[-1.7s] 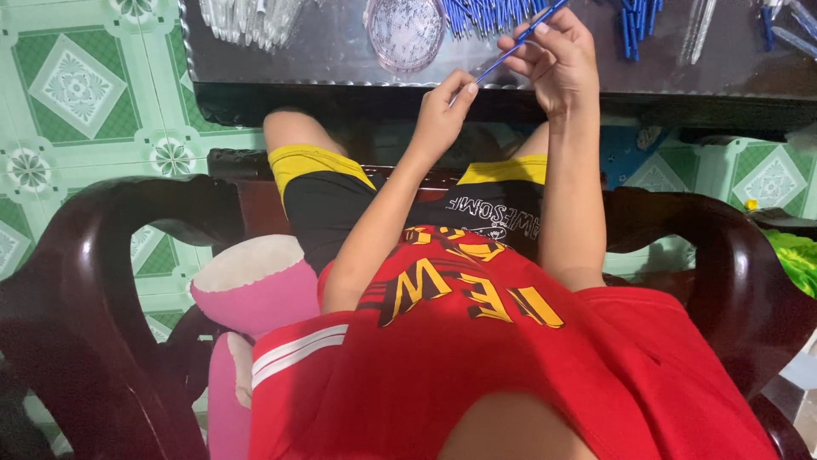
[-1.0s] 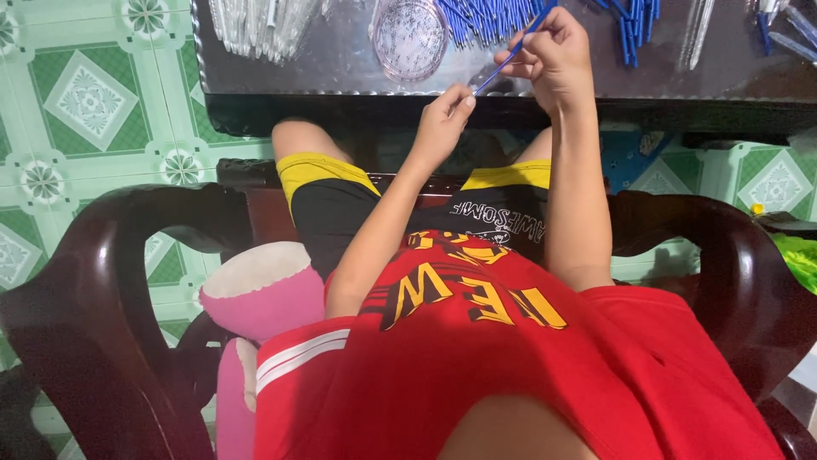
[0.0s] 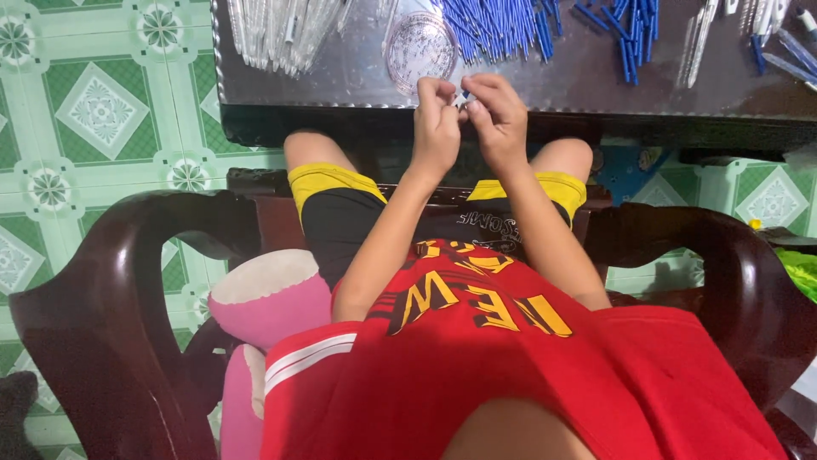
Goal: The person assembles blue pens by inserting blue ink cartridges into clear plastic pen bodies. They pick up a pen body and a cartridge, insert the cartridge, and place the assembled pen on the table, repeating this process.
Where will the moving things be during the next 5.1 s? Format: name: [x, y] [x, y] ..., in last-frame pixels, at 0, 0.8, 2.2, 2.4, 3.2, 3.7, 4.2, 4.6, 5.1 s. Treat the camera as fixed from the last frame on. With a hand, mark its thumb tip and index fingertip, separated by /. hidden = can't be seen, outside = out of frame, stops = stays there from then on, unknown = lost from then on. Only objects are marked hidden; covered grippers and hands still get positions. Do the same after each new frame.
clear pen body: hidden hidden [363, 44] [384, 42] [393, 60] [413, 74] [471, 165] [480, 141] [449, 163]
left hand: [454, 103]/[451, 92] [379, 67]/[375, 62] [331, 24]/[332, 5] [342, 31]/[346, 18] [358, 56]/[362, 54] [384, 78]/[390, 77] [460, 168]/[472, 137] [485, 146]/[494, 117] [459, 135]/[466, 109]
right hand: [470, 98]/[462, 81] outside [439, 36]/[437, 38] [442, 47]/[438, 45] [443, 62]/[454, 44] [451, 34]/[446, 49] [491, 134]/[498, 141] [506, 105]/[486, 90] unknown

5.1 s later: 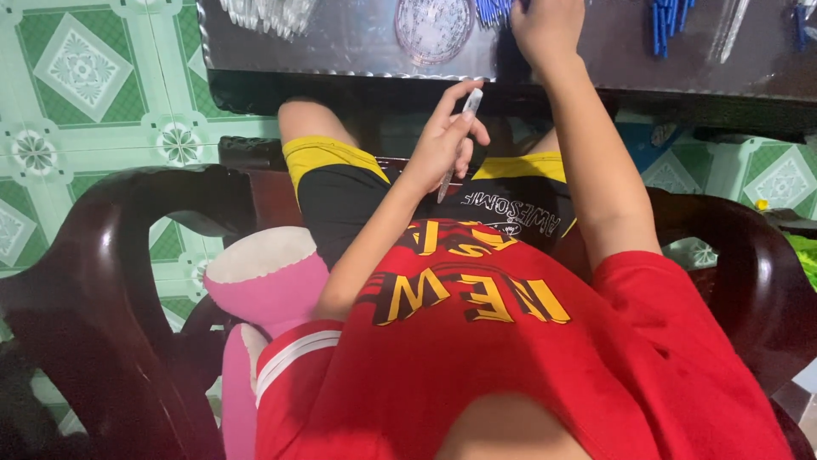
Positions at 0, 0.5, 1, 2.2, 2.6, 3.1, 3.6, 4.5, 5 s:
clear pen body: [460, 141] [470, 123] [485, 134] [510, 146] [503, 152] hidden hidden hidden hidden
thin blue ink cartridge: hidden hidden [484, 80] [594, 115] [551, 136] [521, 121] [517, 115] [498, 104] [477, 101]
blue pen tube: hidden hidden hidden hidden hidden hidden hidden [544, 75] [528, 69]
left hand: [472, 110]/[481, 80] [484, 87]/[494, 62] [503, 112]/[505, 112] [538, 148]/[532, 138] [527, 151]/[518, 148] [513, 133]/[511, 133] [509, 127]/[507, 124] [486, 116]/[492, 106] [469, 114]/[473, 102]

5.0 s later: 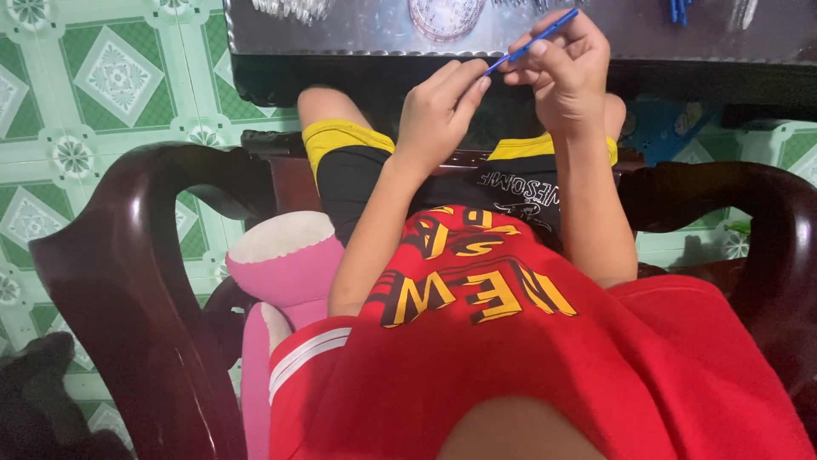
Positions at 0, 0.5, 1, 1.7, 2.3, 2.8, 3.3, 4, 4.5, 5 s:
blue pen tube: [541, 34] [543, 34] [541, 28] [503, 57] hidden hidden hidden hidden hidden hidden
clear pen body: hidden hidden hidden hidden hidden hidden hidden outside [509, 51] [500, 83]
left hand: [484, 82]/[488, 71] [486, 81]/[489, 67] [484, 80]/[486, 68] [486, 82]/[484, 58] [461, 97]/[465, 97] [418, 103]/[423, 87] [386, 43]/[385, 52] outside [439, 6]/outside outside
right hand: [529, 40]/[533, 29] [529, 42]/[540, 32] [531, 33]/outside [517, 48]/[523, 25] [487, 88]/[483, 62] unknown

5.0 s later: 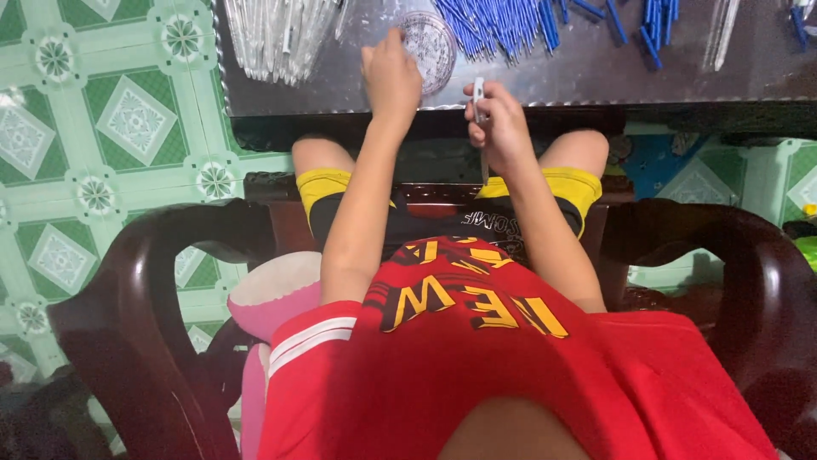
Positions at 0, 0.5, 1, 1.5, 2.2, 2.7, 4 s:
clear pen body: [481, 125] [461, 120] [443, 104] [460, 92] [497, 99] [432, 115] [453, 95]
left hand: [404, 56]/[405, 35] [407, 56]/[402, 49] [427, 73]/[432, 62] unknown
right hand: [478, 103]/[465, 90] [451, 96]/[438, 76] [435, 94]/[435, 78] [457, 88]/[458, 75] [491, 71]/[496, 53] [485, 25]/[493, 15] [464, 80]/[473, 87]

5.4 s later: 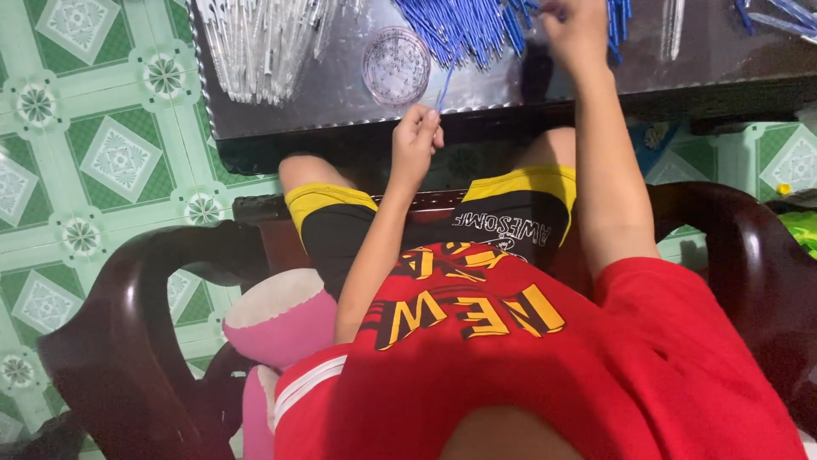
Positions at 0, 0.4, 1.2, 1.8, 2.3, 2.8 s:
clear pen body: [431, 125] [428, 124] hidden hidden [445, 129] [450, 116]
thin blue ink cartridge: [444, 89] [443, 87] [473, 91] [467, 89] hidden hidden
blue pen tube: hidden hidden [515, 32] [509, 35] [460, 98] [472, 90]
left hand: [435, 110]/[438, 125] [432, 109]/[434, 124] [448, 117]/[446, 132] [444, 116]/[441, 131] [443, 120]/[465, 102] [449, 126]/[448, 79]
right hand: [538, 18]/[534, 13] [528, 39]/[532, 28] [504, 27]/[503, 29] [494, 36]/[492, 36] [461, 75]/[461, 55] [474, 63]/[492, 70]

